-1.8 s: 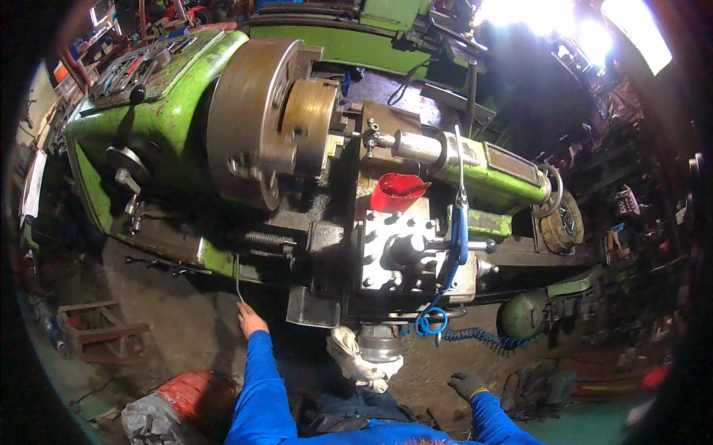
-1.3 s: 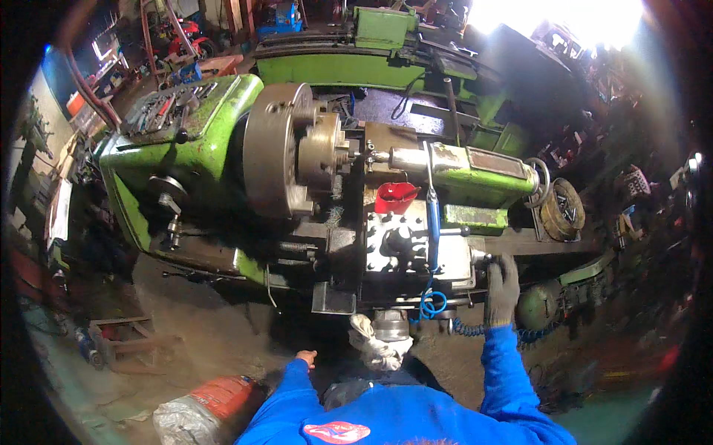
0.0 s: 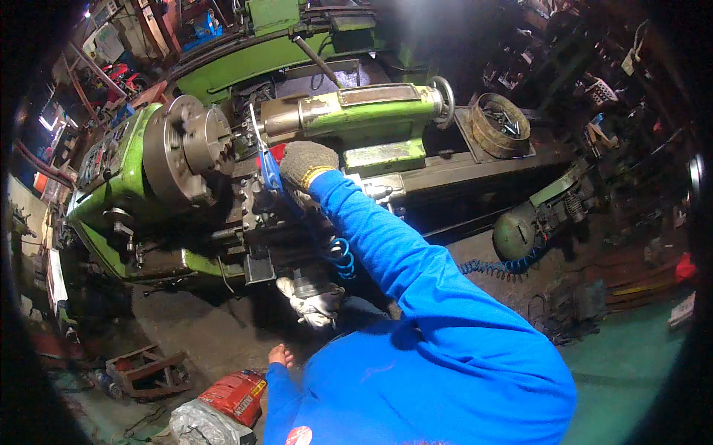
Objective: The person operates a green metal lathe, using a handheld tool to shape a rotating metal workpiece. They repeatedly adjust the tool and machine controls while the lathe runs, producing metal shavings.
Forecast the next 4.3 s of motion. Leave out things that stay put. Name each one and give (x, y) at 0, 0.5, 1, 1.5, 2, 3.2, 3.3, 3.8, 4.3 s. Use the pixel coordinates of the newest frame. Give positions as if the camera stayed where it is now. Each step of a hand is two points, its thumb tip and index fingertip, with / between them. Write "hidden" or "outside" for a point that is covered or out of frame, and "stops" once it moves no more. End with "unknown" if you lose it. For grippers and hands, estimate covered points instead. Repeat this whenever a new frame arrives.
left hand: (281, 342)/(283, 343) (288, 333)/(290, 332) (294, 346)/(296, 346) (299, 350)/(298, 350) (303, 346)/(302, 349) (281, 369)/(282, 371) (295, 380)/(296, 382) (330, 406)/(330, 407) (331, 410)/(331, 411)
right hand: (289, 161)/(294, 159) (283, 161)/(295, 157) (287, 160)/(297, 155) (281, 159)/(291, 155) (288, 156)/(301, 153) (290, 156)/(296, 156) (286, 155)/(291, 154) (304, 143)/(305, 135) (279, 160)/(278, 161)

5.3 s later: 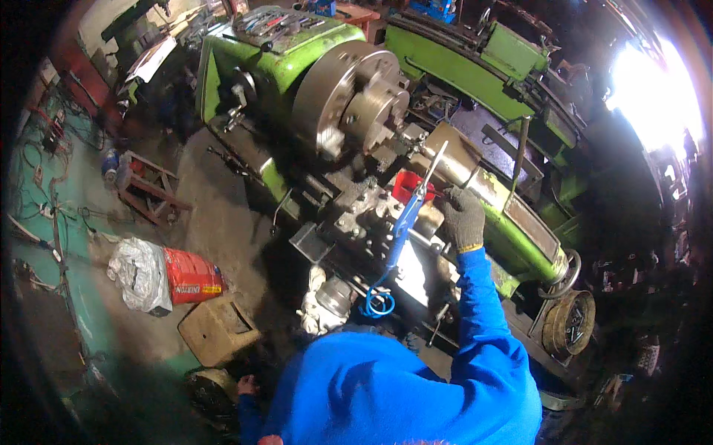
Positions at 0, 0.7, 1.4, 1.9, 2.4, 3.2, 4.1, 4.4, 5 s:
small red-handled brush: (437, 194) (433, 137) (417, 132) (414, 132) (411, 132) (418, 126) stops
left hand: (259, 374)/(253, 369) (273, 390)/(274, 390) (279, 394)/(280, 396) (269, 390)/(271, 390) (276, 391)/(275, 391) stops
right hand: (443, 197)/(447, 192) (452, 143)/(453, 136) (422, 130)/(425, 125) (421, 129)/(424, 124) (421, 130)/(422, 127) (420, 126)/(424, 124) stops

